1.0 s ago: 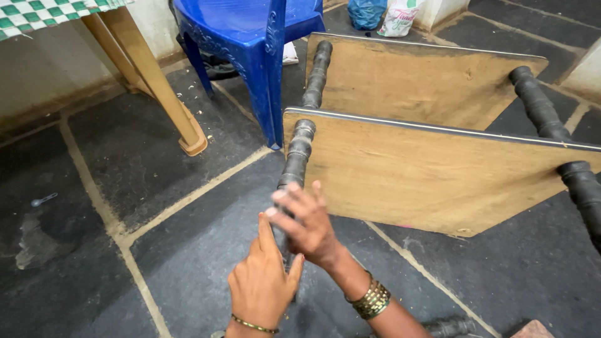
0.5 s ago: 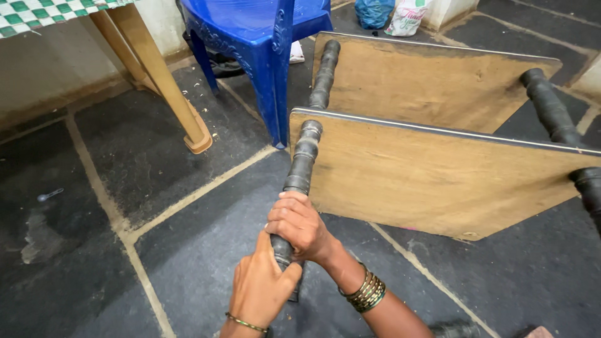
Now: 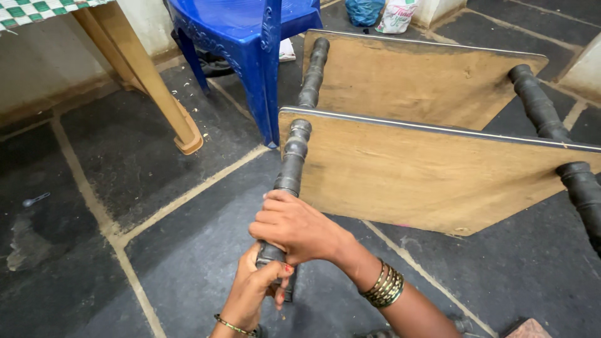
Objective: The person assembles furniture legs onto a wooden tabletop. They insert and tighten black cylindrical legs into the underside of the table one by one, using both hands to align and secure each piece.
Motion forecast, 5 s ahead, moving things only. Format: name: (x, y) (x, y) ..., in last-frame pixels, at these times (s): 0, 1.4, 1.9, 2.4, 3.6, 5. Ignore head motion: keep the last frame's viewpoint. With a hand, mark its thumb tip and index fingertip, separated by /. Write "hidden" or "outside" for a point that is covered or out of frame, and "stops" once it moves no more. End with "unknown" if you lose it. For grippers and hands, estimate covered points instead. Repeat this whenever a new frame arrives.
left hand: (287, 264)/(283, 259) (300, 279)/(237, 245) (313, 283)/(224, 255) (302, 276)/(218, 252) (292, 264)/(278, 235) (298, 268)/(262, 227)
right hand: (272, 250)/(266, 236) (256, 264)/(252, 253) (252, 273)/(259, 273) (249, 275)/(257, 270) (270, 236)/(260, 225) (265, 208)/(274, 204)

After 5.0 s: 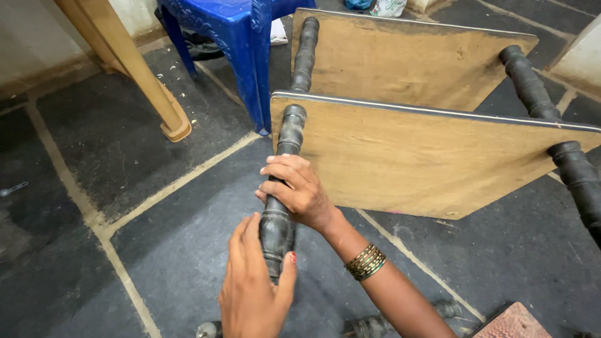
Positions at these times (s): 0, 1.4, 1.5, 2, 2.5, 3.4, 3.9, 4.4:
left hand: (292, 253)/(254, 212) (254, 236)/(301, 231) (256, 237)/(299, 230) (278, 243)/(273, 225) (288, 245)/(263, 217) (289, 249)/(271, 238) (284, 242)/(290, 249) (276, 235)/(285, 246)
right hand: (257, 193)/(265, 189) (273, 207)/(270, 203) (273, 206)/(270, 203) (259, 196)/(263, 196) (269, 214)/(267, 211) (263, 211)/(265, 210) (281, 218)/(264, 206) (279, 217)/(268, 206)

